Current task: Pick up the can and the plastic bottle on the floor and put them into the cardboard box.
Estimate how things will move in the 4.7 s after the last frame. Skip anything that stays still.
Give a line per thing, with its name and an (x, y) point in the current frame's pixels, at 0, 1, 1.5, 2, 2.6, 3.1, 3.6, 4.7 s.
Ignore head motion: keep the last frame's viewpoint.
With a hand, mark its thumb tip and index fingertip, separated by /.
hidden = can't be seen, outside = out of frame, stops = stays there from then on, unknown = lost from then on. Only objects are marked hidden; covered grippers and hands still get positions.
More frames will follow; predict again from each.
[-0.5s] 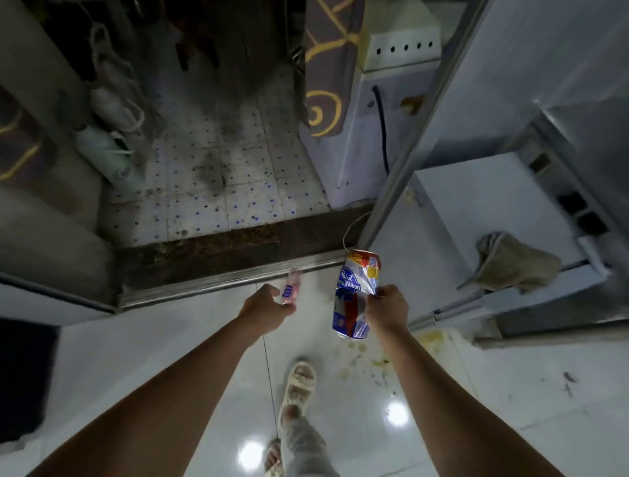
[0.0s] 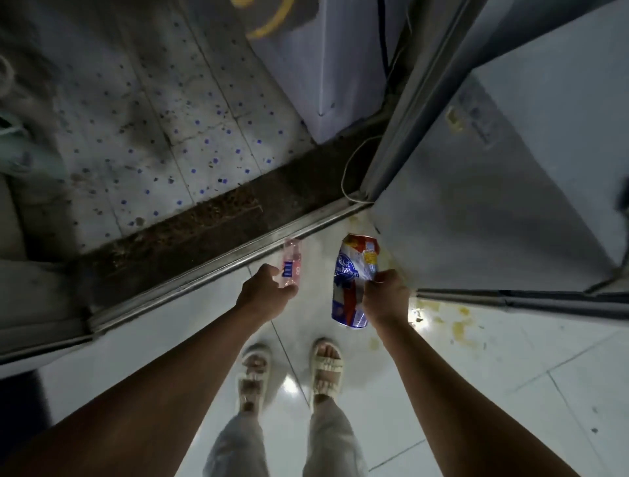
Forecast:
crumpled Pabst Blue Ribbon can: (354, 281) (331, 283) (349, 280) (397, 305) outside hidden hidden hidden
pink-labeled plastic bottle: (291, 268) (292, 264) (303, 261) (328, 261) outside hidden hidden hidden
left hand: (297, 284)/(278, 271) (302, 273)/(281, 262) (311, 272)/(290, 255) (337, 287)/(318, 249) outside/(522, 462) unknown
right hand: (372, 280)/(373, 282) (340, 283)/(342, 283) (362, 281)/(364, 281) (416, 312)/(422, 315) outside unknown

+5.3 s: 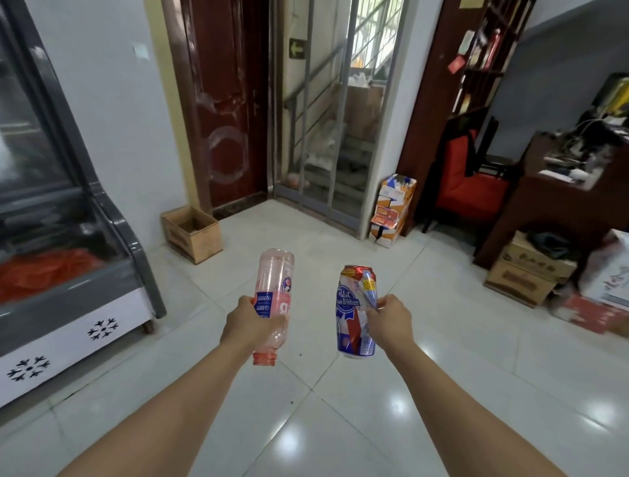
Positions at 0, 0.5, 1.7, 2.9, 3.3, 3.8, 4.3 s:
crumpled Pabst Blue Ribbon can: (357, 311) (363, 219) (341, 144) (265, 125) (241, 127) (212, 137) (197, 161)
pink-labeled plastic bottle: (271, 305) (311, 215) (315, 145) (253, 132) (239, 136) (215, 149) (205, 166)
left hand: (287, 316)/(261, 303) (322, 220)/(303, 215) (322, 146)/(310, 145) (259, 131)/(248, 134) (243, 134)/(237, 139) (218, 147)/(215, 152) (206, 162)/(206, 169)
right hand: (370, 306)/(375, 305) (371, 215)/(374, 216) (345, 141)/(346, 142) (267, 122)/(267, 123) (241, 124)/(241, 125) (211, 134)/(209, 135) (194, 158)/(192, 160)

